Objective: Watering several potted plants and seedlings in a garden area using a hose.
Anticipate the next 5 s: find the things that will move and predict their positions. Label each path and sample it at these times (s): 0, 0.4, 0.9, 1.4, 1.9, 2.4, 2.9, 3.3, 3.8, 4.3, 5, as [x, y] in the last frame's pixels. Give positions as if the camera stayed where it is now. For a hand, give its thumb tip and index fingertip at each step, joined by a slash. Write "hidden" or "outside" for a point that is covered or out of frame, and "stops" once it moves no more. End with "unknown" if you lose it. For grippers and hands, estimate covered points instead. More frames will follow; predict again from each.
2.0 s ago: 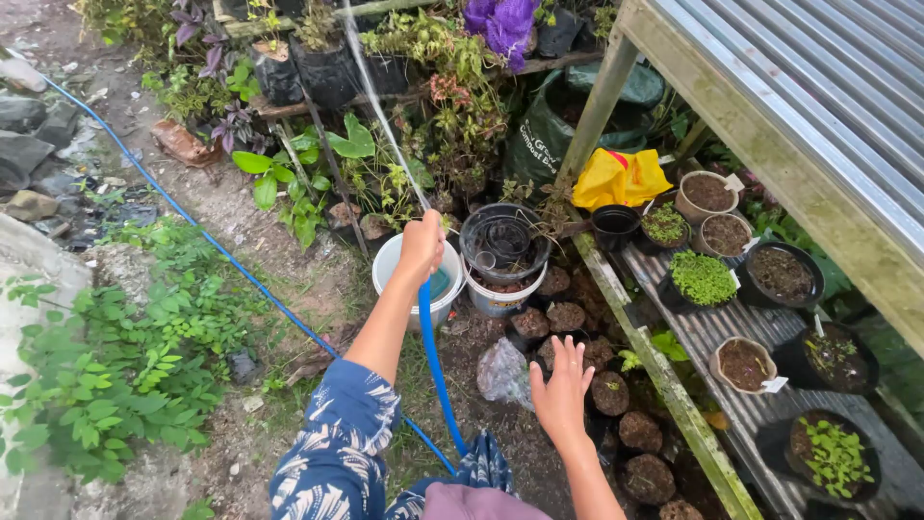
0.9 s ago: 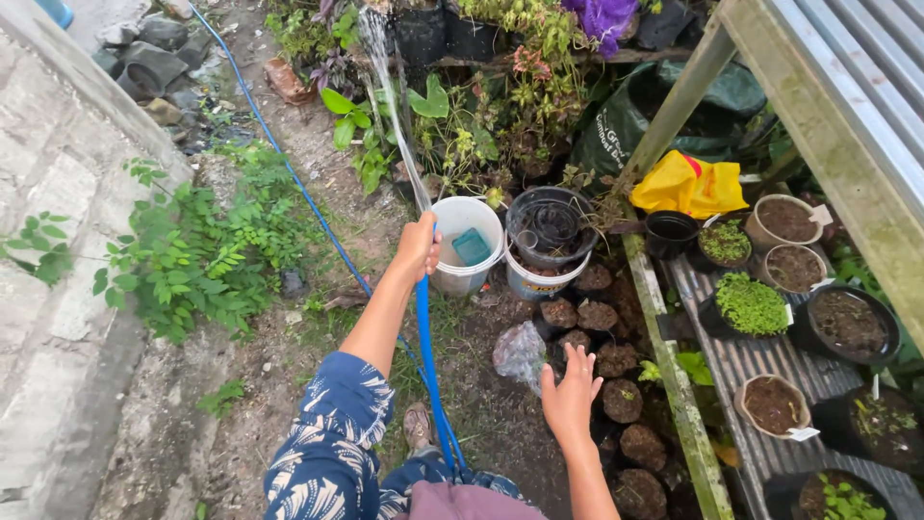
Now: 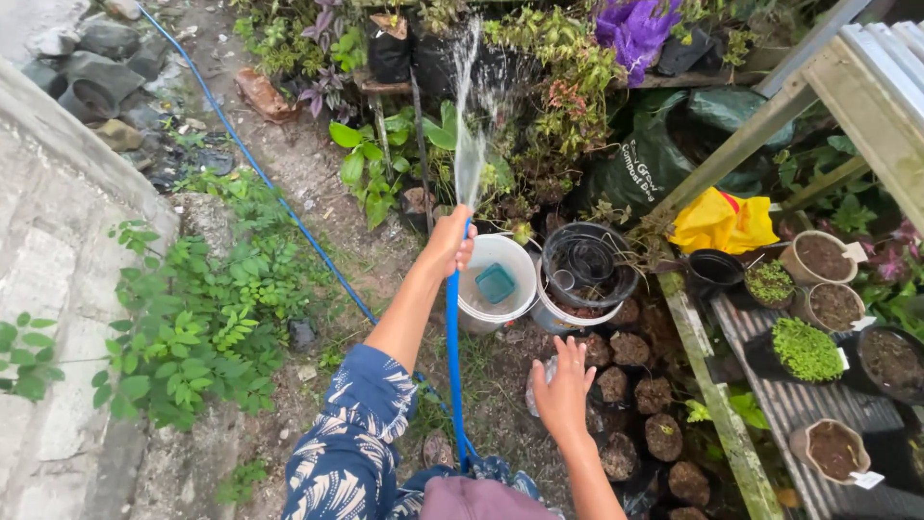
blue garden hose: [453, 347] [435, 304] [439, 273] [430, 230] [406, 174] [402, 186] [416, 203] [421, 205] [417, 208] [454, 207] [516, 214]
left hand: [470, 210]/[469, 234] [430, 169]/[436, 193] [446, 135]/[448, 160] [462, 88]/[458, 114] [445, 19]/[440, 44] [455, 63]/[445, 83] [473, 97]/[465, 117] [473, 92]/[468, 114] [433, 87]/[435, 108] [527, 101]/[517, 122] [632, 125]/[612, 140]
right hand: [536, 365]/[559, 339] [536, 349]/[560, 326] [547, 311]/[570, 288] [533, 270]/[555, 250] [496, 232]/[525, 209] [495, 229]/[521, 210] [494, 229]/[519, 210] [500, 232]/[525, 214] [511, 241]/[536, 224] [510, 240]/[537, 221] [571, 267]/[602, 257]

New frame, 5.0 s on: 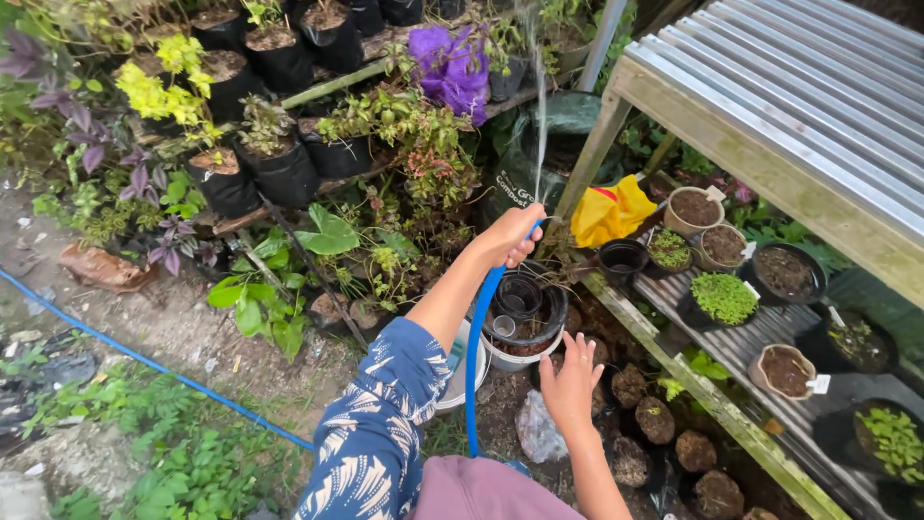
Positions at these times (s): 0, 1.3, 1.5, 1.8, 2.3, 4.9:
blue garden hose: [474, 339] [467, 340] [447, 349] [436, 372] [407, 404] outside
left hand: [544, 216]/[531, 235] [431, 214]/[442, 232] [409, 236]/[423, 253] [452, 271]/[456, 292] [388, 312]/[399, 328] [560, 417]/[563, 439]
right hand: [543, 358]/[566, 335] [532, 361]/[551, 333] [518, 359]/[536, 331] [488, 357]/[504, 327] [461, 367]/[478, 336] unknown

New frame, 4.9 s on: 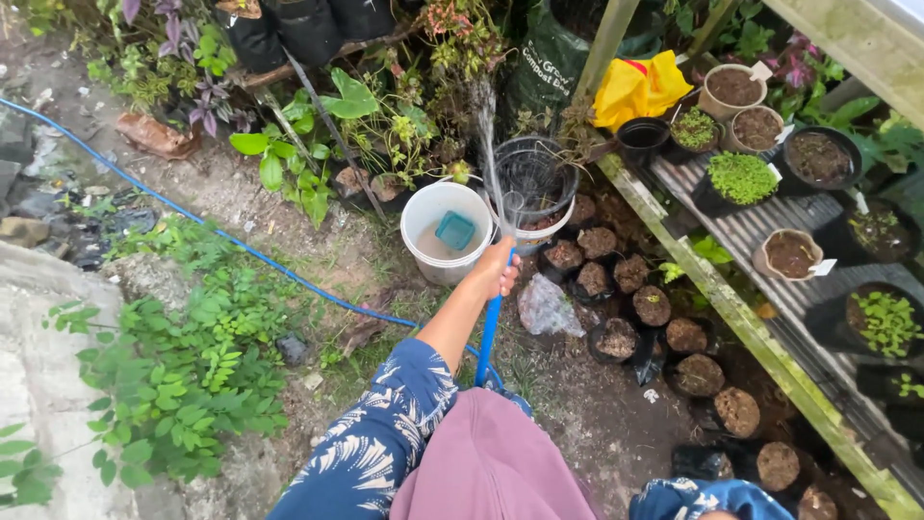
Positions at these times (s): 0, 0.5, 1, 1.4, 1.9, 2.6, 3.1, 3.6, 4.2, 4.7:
blue garden hose: [489, 329] [472, 319] [482, 283] [478, 294] [438, 300] [349, 277] [360, 290] [406, 346] [347, 326] [269, 308]
left hand: [512, 242]/[512, 261] [481, 229]/[487, 247] [454, 191]/[463, 207] [414, 213]/[422, 226] [357, 245]/[366, 254] [248, 200]/[266, 214] [259, 204]/[277, 220] [320, 265]/[332, 282] [251, 242]/[267, 258] [175, 225]/[192, 240]

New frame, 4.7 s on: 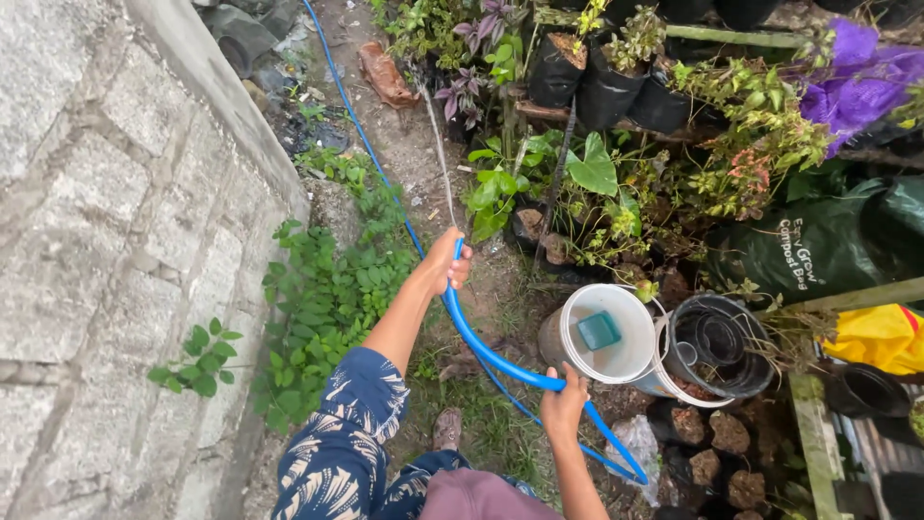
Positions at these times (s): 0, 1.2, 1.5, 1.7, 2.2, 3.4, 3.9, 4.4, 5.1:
blue garden hose: [484, 351] [468, 339] [477, 331] [478, 351] [488, 322] [476, 319] [483, 300] [498, 322] [527, 334]
left hand: [463, 234]/[466, 255] [466, 231]/[466, 249] [463, 217]/[467, 238] [480, 235]/[479, 257] [474, 195]/[479, 216] [455, 201]/[460, 220] [468, 174]/[474, 197] [491, 209]/[494, 231] [550, 216]/[548, 240]
right hand: [551, 369]/[567, 362] [537, 365]/[555, 361] [544, 368]/[562, 366] [547, 377]/[565, 375] [539, 371]/[556, 369] [534, 362]/[547, 361] [536, 354]/[549, 347] [553, 375]/[565, 377] [566, 395]/[578, 398]

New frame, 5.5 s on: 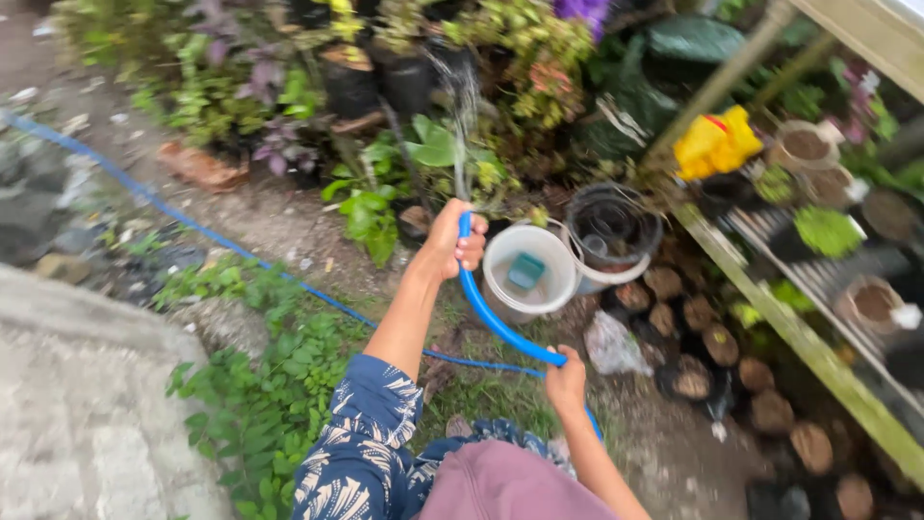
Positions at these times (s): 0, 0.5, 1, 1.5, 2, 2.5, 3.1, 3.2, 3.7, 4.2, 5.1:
blue garden hose: [494, 322] [632, 412] [748, 503] outside [793, 487] [780, 437] [798, 424] [800, 433] outside outside outside
left hand: [473, 208]/[477, 232] [625, 296]/[627, 321] [811, 393]/[804, 421] [855, 422]/[845, 449] [839, 373]/[836, 397] [829, 339]/[820, 359] [843, 319]/[839, 338] [856, 333]/[850, 353] outside outside outside
right hand: [551, 351]/[562, 349] [726, 460]/[739, 464] outside outside outside [849, 480]/[861, 486] [852, 475]/[864, 481] [858, 481]/[868, 488] outside outside outside

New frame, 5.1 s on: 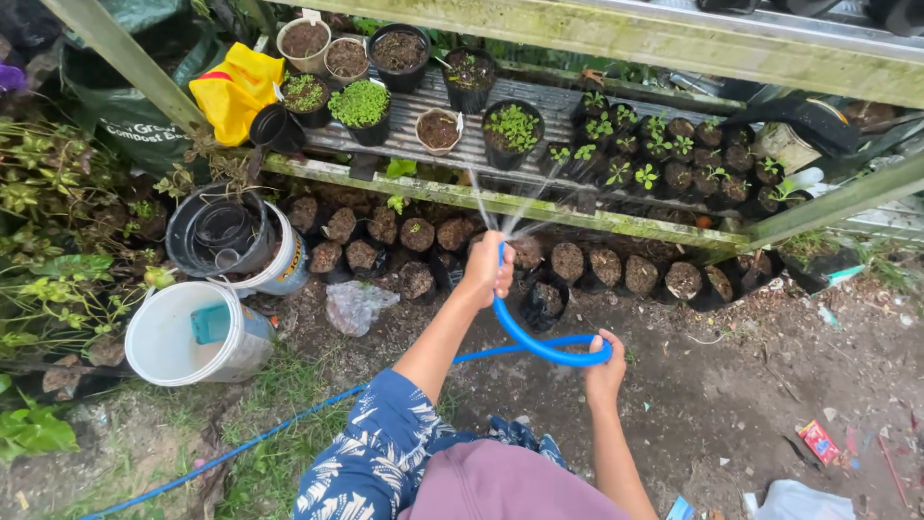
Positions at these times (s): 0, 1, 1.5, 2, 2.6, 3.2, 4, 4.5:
blue garden hose: [530, 344] [528, 349] [619, 407] [639, 439] [645, 435] [650, 435] [619, 405] [579, 365]
left hand: [504, 239]/[508, 260] [496, 242]/[505, 265] [665, 310]/[657, 333] [691, 339]/[682, 360] [710, 341]/[697, 362] [726, 350]/[713, 370] [641, 304]/[641, 329] [614, 271]/[609, 295]
right hand: [598, 337]/[601, 331] [585, 347]/[592, 342] [667, 437]/[670, 438] [681, 477]/[682, 476] [676, 468]/[675, 469] [681, 466]/[678, 467] [671, 422]/[668, 426] [586, 397]/[594, 394]

